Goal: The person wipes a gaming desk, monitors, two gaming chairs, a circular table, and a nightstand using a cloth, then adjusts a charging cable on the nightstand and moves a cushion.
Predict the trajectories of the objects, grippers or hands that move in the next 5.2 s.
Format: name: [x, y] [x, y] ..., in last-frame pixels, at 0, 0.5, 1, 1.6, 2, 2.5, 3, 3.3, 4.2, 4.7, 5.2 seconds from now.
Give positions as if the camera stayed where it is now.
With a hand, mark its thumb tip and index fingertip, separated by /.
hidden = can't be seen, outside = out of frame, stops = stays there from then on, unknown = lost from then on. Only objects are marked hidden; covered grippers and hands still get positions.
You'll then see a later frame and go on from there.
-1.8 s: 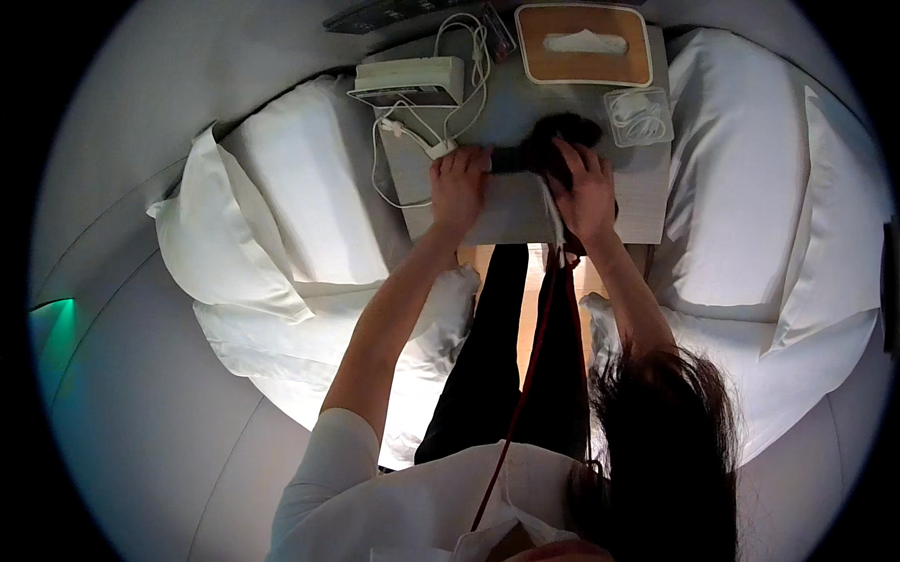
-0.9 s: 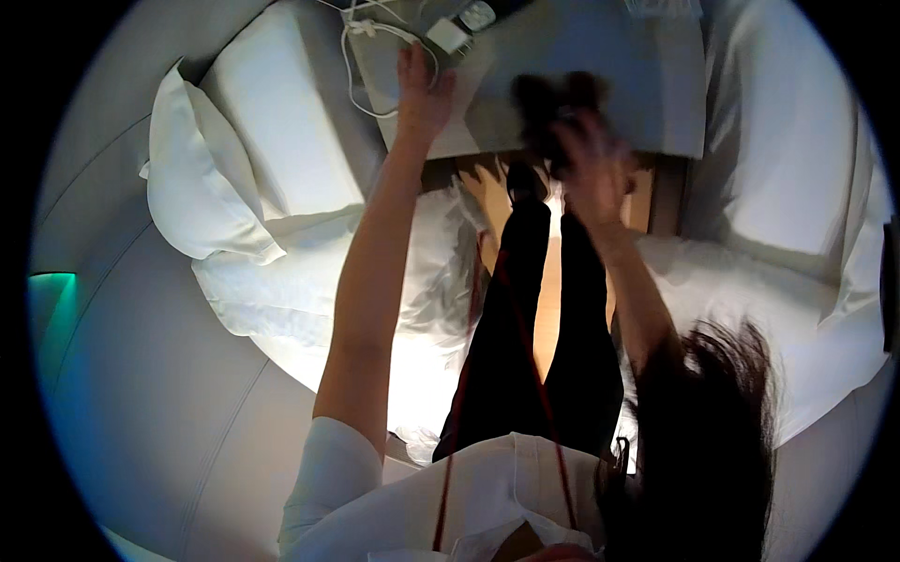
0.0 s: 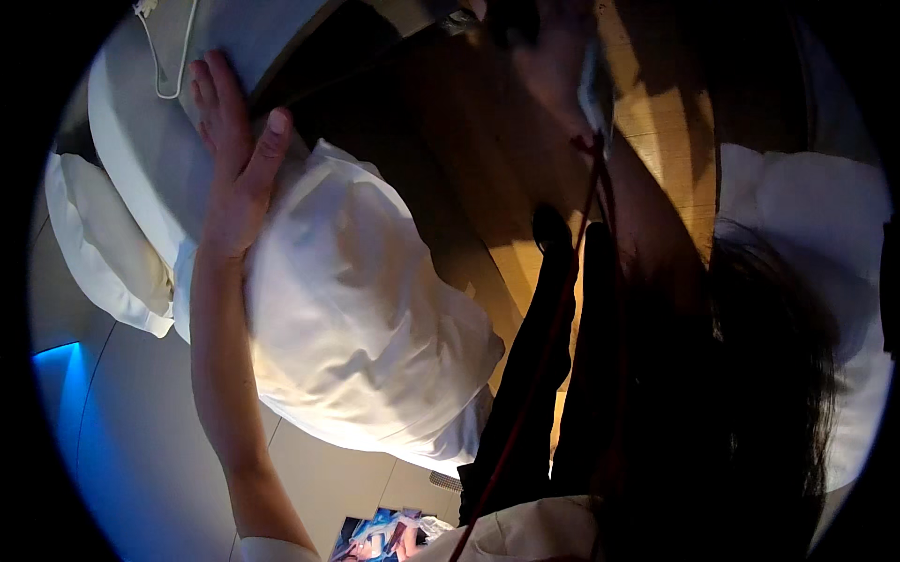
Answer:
dark brown cloth: [513, 20] outside [525, 76] [472, 88] [445, 38] [573, 29] [456, 130] [481, 199] hidden hidden hidden
left hand: [284, 115]/[213, 55] [313, 129]/[212, 56] [308, 140]/[206, 59] [314, 135]/[206, 58] [329, 131]/[210, 58] [334, 137]/[206, 59] [334, 141]/[207, 62] [343, 136]/[236, 58] unknown
right hand: [518, 27]/outside outside [548, 45]/[559, 32] [478, 101]/[489, 48] [379, 49]/[373, 27] [578, 27]/[565, 12] [485, 142]/[482, 112] [489, 211]/[501, 179] unknown

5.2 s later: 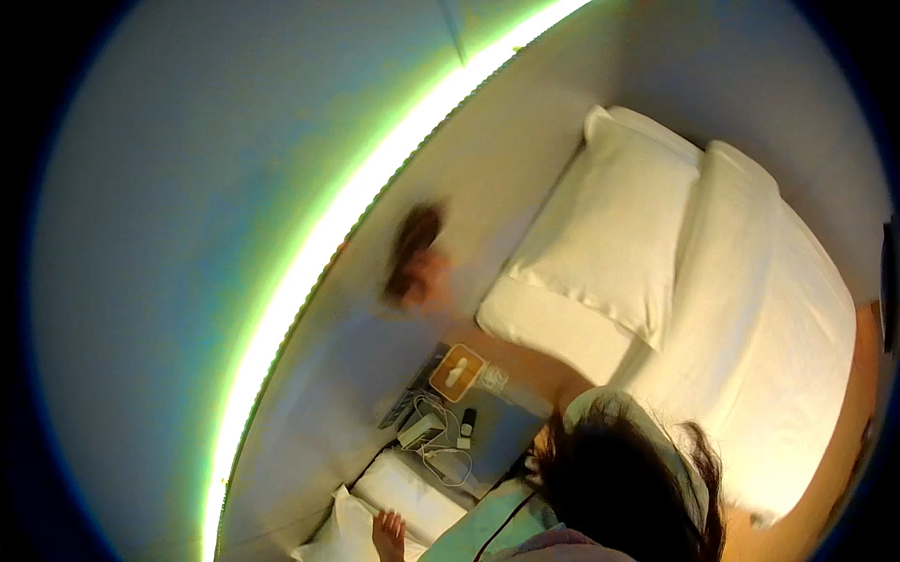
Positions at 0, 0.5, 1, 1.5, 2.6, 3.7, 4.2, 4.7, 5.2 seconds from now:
dark brown cloth: [415, 247] [515, 474] [696, 535] [772, 541] hidden hidden hidden hidden hidden
left hand: [377, 509]/[389, 504] [497, 444]/[522, 447] [721, 508]/[714, 518] [781, 541]/[782, 531] unknown
right hand: [417, 286]/[419, 265] [515, 474]/[511, 455] [705, 538]/[713, 526] [778, 543]/[774, 540] unknown

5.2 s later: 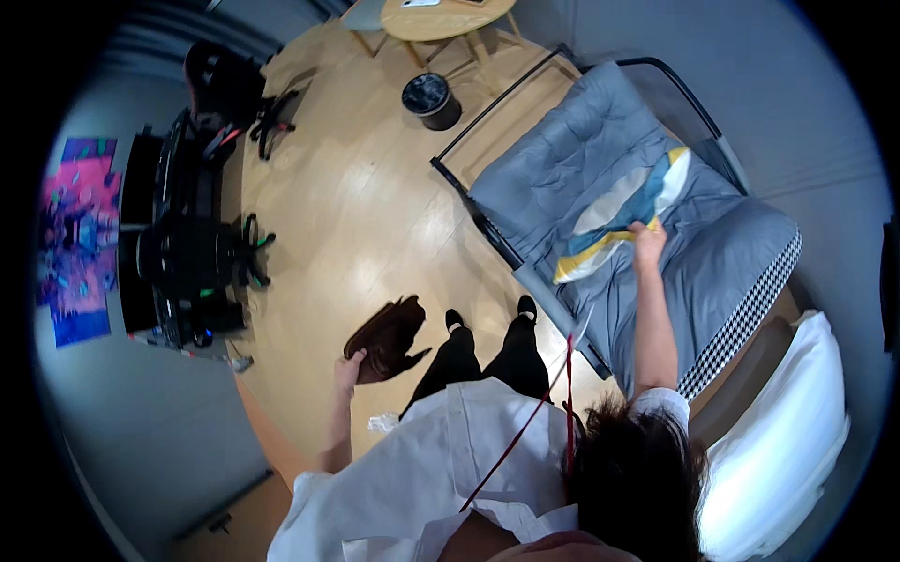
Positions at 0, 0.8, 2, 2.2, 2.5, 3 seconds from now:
dark brown cloth: [387, 339] [331, 395] [273, 506] [263, 509] [248, 513] [213, 516]
yellow, blue and white cushion: [623, 214] [400, 324] hidden hidden hidden hidden
left hand: [362, 351]/[364, 355] [309, 403]/[316, 394] [274, 506]/[275, 509] [264, 512]/[266, 515] [248, 517]/[247, 521] [214, 511]/[211, 516]
right hand: [633, 227]/[636, 217] [337, 385]/[335, 377] [271, 414]/[272, 412] [275, 404]/[276, 402] [260, 413]/[261, 412] [228, 428]/[230, 426]

